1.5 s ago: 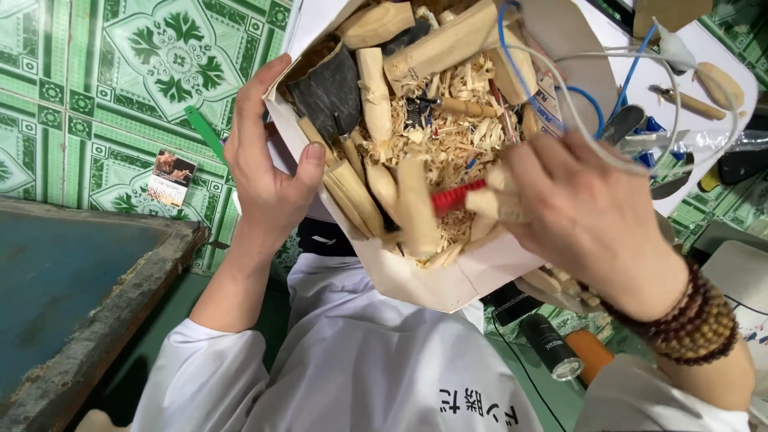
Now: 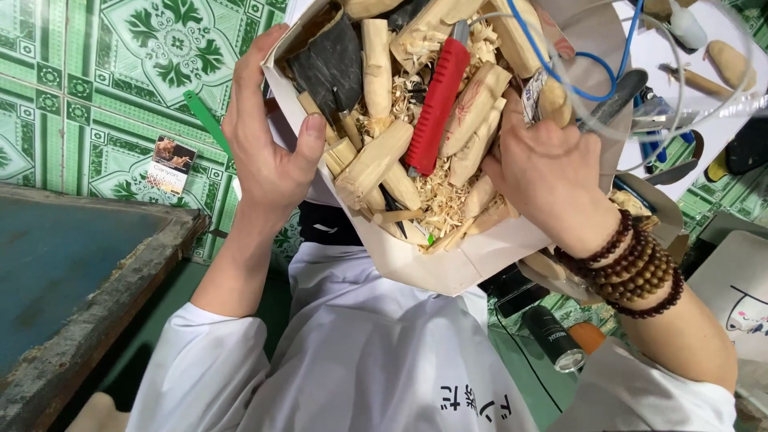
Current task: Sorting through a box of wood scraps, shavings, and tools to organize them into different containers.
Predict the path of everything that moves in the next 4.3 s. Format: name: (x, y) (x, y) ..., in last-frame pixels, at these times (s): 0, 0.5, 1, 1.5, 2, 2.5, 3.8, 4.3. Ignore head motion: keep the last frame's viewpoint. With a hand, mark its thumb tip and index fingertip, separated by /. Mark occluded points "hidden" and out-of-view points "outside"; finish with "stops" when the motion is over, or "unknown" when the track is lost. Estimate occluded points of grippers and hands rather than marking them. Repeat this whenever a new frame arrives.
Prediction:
white cardboard box of wood scraps: (444, 126) (444, 144) (432, 147) (428, 151) (426, 153) (442, 120) (443, 136) (439, 136)
red utility knife: (437, 106) (413, 104) (401, 95) (398, 98) (397, 101) (408, 95) (411, 106) (407, 95)
flat gray metal file: (610, 104) (572, 160) (533, 198) (582, 186) (567, 203) (546, 228) (503, 173) (425, 156)
rounded carved wood piece: (474, 108) (460, 100) (439, 75) (434, 77) (436, 80) (449, 75) (448, 84) (440, 78)
rounded carved wood piece: (478, 142) (466, 154) (427, 118) (427, 114) (428, 117) (437, 111) (443, 122) (435, 114)
right hand: (487, 158)/(513, 89) (457, 177)/(441, 154) (501, 154)/(481, 127) (560, 172)/(570, 188) (549, 127)/(552, 118) (523, 230)/(504, 212) (496, 182)/(512, 178) (537, 151)/(555, 172)

